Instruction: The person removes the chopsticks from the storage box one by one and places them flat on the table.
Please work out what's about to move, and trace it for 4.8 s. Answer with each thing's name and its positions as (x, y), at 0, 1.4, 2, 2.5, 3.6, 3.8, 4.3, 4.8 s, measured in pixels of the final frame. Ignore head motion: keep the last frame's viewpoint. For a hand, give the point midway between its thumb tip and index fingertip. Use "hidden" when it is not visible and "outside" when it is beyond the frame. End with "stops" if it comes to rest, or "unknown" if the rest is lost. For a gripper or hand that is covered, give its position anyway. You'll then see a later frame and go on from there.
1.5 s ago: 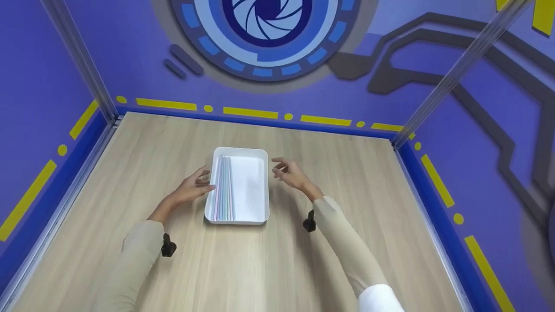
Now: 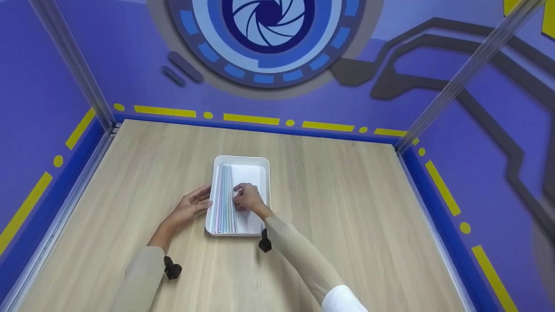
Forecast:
pale green chopstick: (233, 198) (245, 196) (260, 193) (275, 196) (278, 204) stops
right hand: (237, 198) (248, 192) (262, 190) (277, 190) (282, 199) (280, 199) (278, 199) (289, 195)

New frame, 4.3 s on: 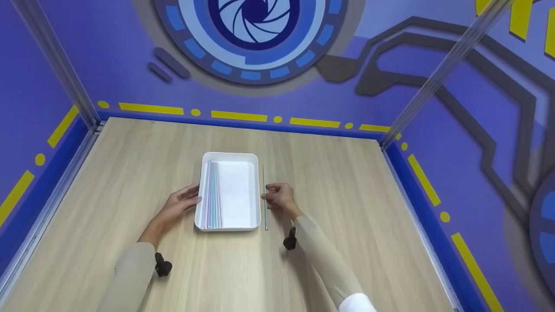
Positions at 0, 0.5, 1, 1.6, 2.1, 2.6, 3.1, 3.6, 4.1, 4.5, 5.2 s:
pink chopstick: (219, 194) (219, 194) (219, 194) (219, 194) (220, 194) (229, 192) (228, 192) (231, 185) (246, 181) (259, 181) (275, 186)
right hand: (267, 194) (278, 189) (268, 179) (243, 182) (225, 196) (231, 195) (232, 193) (234, 185) (249, 181) (261, 181) (279, 188)

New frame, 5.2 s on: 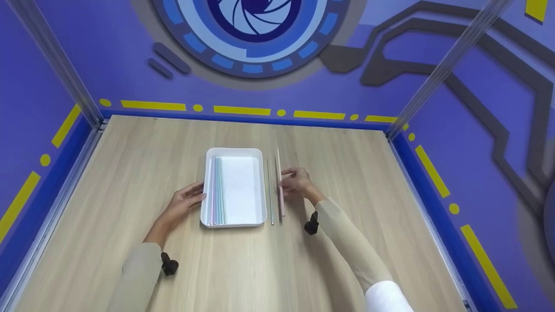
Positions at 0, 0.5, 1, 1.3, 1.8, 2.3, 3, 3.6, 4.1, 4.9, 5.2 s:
right hand: (284, 183) (283, 188) (282, 191) (282, 191) (281, 191) (285, 189) (284, 174) (249, 172) (229, 186) (229, 190) (236, 190)

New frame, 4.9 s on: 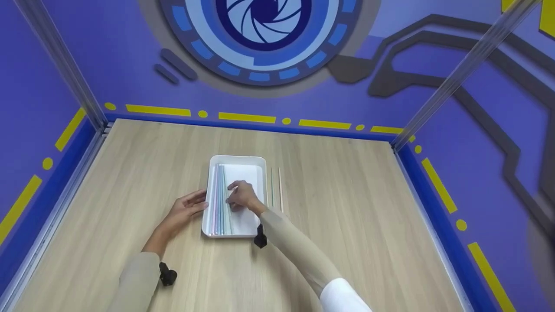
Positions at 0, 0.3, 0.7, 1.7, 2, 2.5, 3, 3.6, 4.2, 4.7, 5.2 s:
pale green chopstick: (227, 199) (235, 197) (237, 197) (247, 194) (254, 194) (267, 194) (275, 193) (286, 197) (288, 202) stops
right hand: (231, 199) (239, 198) (242, 198) (250, 192) (257, 192) (269, 191) (278, 192) (290, 195) (291, 199) stops

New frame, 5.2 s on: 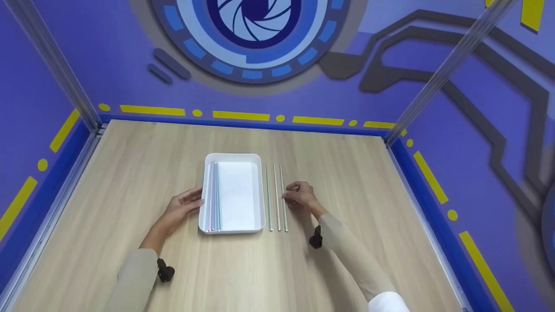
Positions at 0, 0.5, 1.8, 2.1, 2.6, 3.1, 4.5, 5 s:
pale green chopstick: (219, 196) (219, 196) (219, 196) (219, 196) (220, 197) (231, 194) (245, 190) (261, 187)
right hand: (288, 195) (291, 184) (227, 194) (223, 195) (224, 196) (233, 199) (249, 191) (264, 186)

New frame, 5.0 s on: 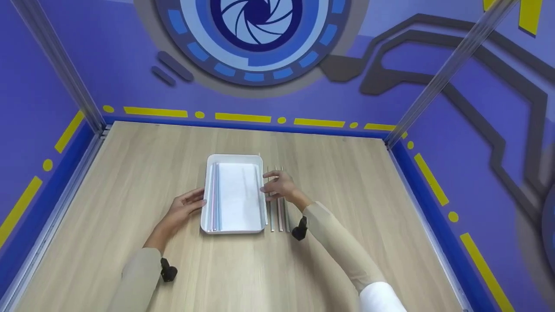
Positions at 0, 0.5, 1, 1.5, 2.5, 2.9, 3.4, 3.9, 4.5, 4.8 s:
pale green chopstick: (263, 188) (277, 189) (291, 193) (293, 199) stops
right hand: (266, 187) (279, 188) (294, 192) (295, 197) (296, 198) (295, 189) (258, 180) (228, 192) stops

